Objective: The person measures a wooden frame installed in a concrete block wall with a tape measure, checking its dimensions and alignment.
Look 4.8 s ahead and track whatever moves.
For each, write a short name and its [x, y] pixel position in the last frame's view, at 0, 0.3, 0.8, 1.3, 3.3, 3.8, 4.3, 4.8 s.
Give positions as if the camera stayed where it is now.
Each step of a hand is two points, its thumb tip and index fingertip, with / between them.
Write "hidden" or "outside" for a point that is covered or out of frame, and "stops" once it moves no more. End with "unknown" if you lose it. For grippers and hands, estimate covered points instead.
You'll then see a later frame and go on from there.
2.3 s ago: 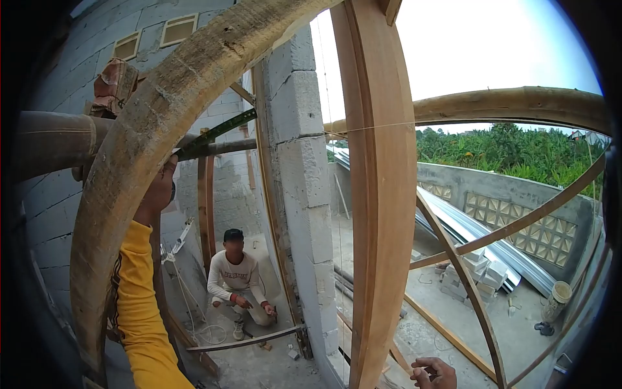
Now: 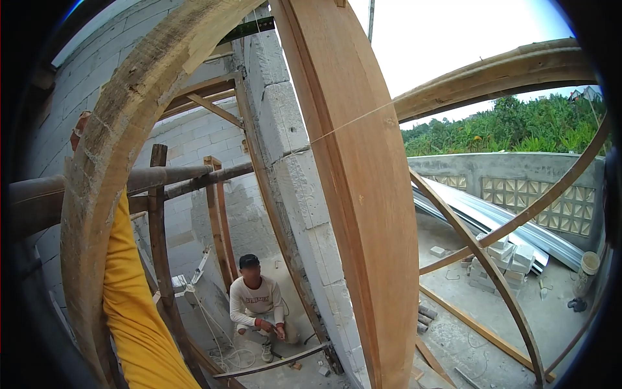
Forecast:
black tape measure with green blade: hidden hidden hidden hidden hidden hidden [182, 196] [184, 150]

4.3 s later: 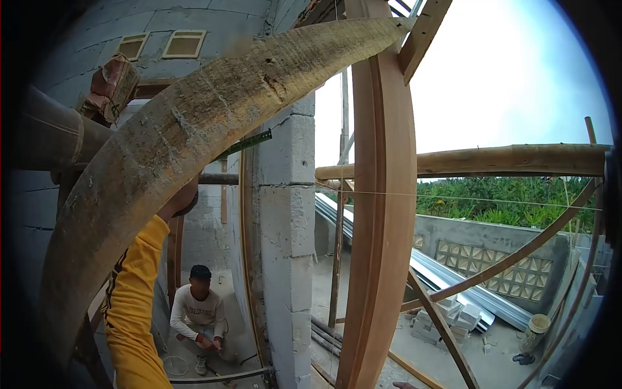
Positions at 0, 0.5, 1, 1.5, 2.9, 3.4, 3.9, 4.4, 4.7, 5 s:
black tape measure with green blade: [190, 194] [212, 150] [216, 93] [228, 36] [267, 5] stops
left hand: [201, 163]/[193, 167] [220, 133]/[207, 146] [218, 91]/[206, 85] [220, 38]/[205, 46] [265, 3]/[243, 11] [266, 2]/[245, 10] [265, 1]/[246, 8] [267, 1]/[248, 6] [265, 1]/[246, 6] [261, 3]/[243, 9]
right hand: outside/[396, 387] [366, 352]/[408, 310] [350, 344]/[398, 300] [352, 347]/[399, 304] stops

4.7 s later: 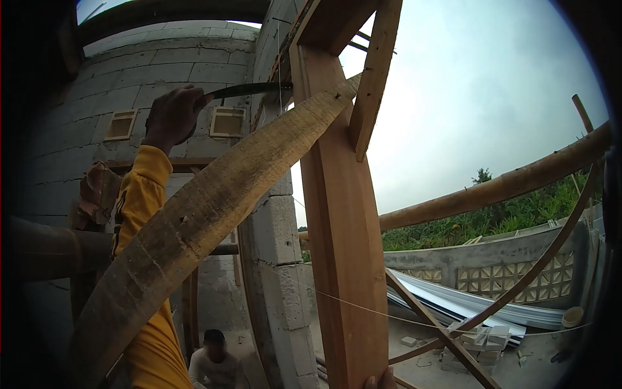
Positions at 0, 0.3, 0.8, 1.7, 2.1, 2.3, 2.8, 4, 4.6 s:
black tape measure with green blade: [216, 94] [213, 97] [216, 93] [218, 83] [218, 82] [217, 83] [217, 82] [159, 308] hidden
left hand: [210, 95]/[196, 103] [207, 98]/[193, 106] [211, 95]/[198, 102] [213, 83]/[199, 90] [213, 84]/[198, 90] [213, 84]/[199, 90] [212, 83]/[198, 89] [164, 286]/[160, 280] unknown
right hand: outside/[376, 378] outside/[377, 378] outside/[376, 378] outside/[374, 379] outside/[374, 379] outside/[374, 379] outside/[373, 379] outside/[370, 375] outside

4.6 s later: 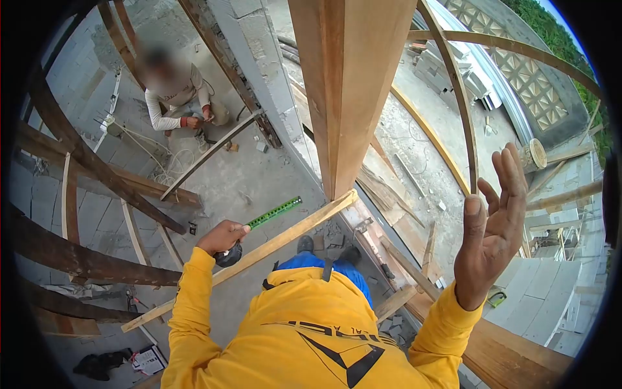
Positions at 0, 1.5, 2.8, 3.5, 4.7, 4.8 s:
black tape measure with green blade: [243, 236] [275, 222] stops
left hand: [247, 227]/[238, 240] [284, 214]/[275, 226] stops
right hand: [472, 195]/[507, 154] [421, 235]/[436, 208] [411, 222]/[424, 195] unknown

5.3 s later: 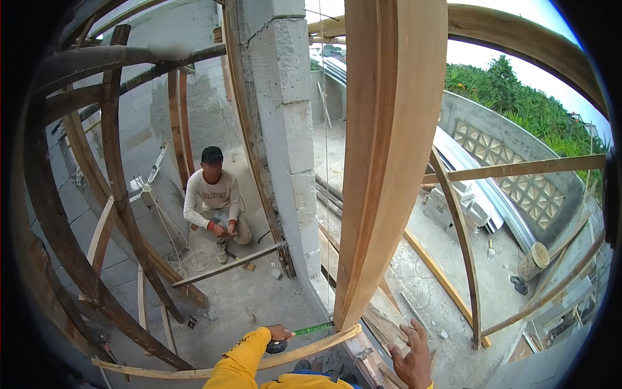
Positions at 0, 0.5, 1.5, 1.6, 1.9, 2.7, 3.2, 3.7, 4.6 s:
black tape measure with green blade: [287, 339] [287, 337] [165, 114] [168, 99] [181, 68] [180, 59] [181, 59] [180, 63] [260, 290]
left hand: [295, 335]/[286, 341] [297, 333]/[288, 338] [177, 98]/[161, 118] [182, 83]/[165, 103] [198, 53]/[179, 72] [200, 43]/[177, 60] [199, 44]/[177, 61] [199, 46]/[179, 64] [263, 286]/[258, 291]

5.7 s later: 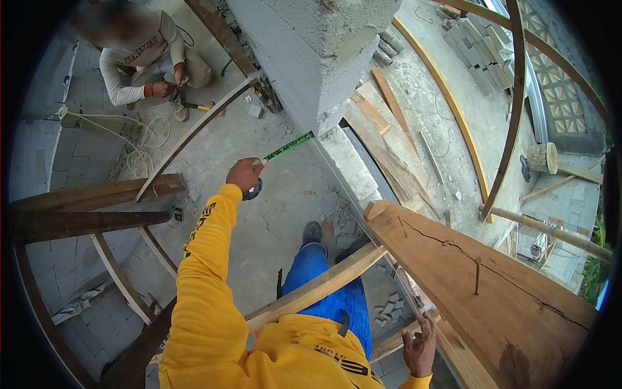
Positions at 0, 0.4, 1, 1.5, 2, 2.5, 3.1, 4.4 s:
black tape measure with green blade: [261, 168] [264, 170] [266, 219] [258, 267] outside outside [380, 379] [407, 370]
left hand: [264, 160]/[257, 167] [266, 163]/[258, 172] [266, 212]/[260, 220] [261, 263]/[257, 277] outside outside/[392, 388] outside outside
right hand: [403, 332]/[418, 316] [404, 332]/[419, 315] [398, 344]/[411, 329] [383, 363]/[396, 347] outside/[406, 374] outside [382, 379]/[376, 377] [406, 373]/[403, 372]

